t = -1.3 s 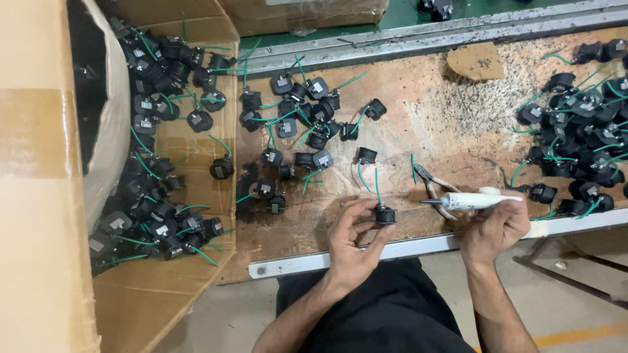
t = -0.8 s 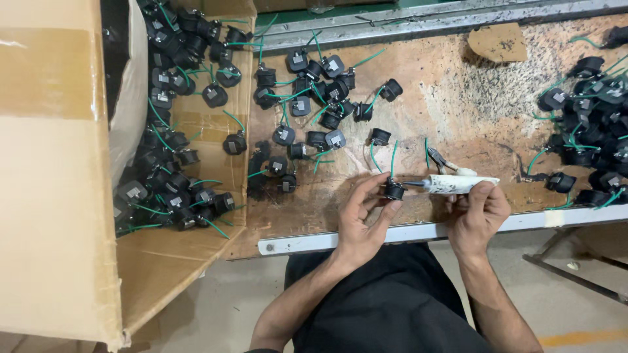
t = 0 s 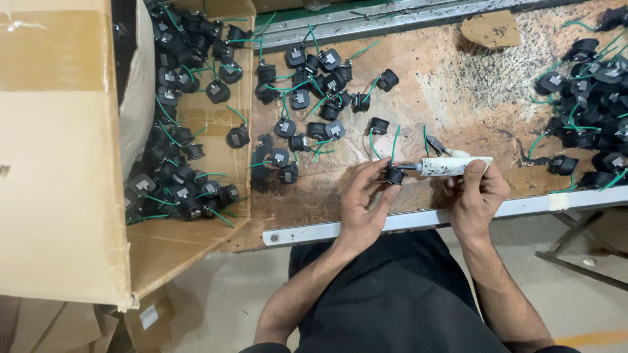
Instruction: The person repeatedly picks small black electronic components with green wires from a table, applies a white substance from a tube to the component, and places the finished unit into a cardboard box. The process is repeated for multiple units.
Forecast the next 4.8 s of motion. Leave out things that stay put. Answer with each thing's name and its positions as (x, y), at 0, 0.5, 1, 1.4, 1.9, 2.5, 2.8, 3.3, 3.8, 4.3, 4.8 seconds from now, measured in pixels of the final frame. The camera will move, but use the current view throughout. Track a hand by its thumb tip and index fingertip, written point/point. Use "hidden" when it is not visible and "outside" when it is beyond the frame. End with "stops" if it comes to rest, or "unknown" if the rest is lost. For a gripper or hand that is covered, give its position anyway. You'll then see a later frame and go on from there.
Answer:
left hand: (397, 188)/(389, 159) (398, 185)/(389, 157) (397, 185)/(389, 156) (398, 187)/(389, 158) (398, 190)/(388, 162) (397, 193)/(387, 164) (394, 191)/(381, 163) stops
right hand: (478, 162)/(456, 161) (474, 159)/(453, 158) (473, 159)/(454, 158) (473, 160)/(454, 159) (475, 163)/(456, 171) (473, 164)/(454, 170) (478, 167)/(460, 167) (487, 181)/(469, 175) (482, 174)/(463, 178) (476, 174)/(460, 178) (479, 173)/(457, 177)

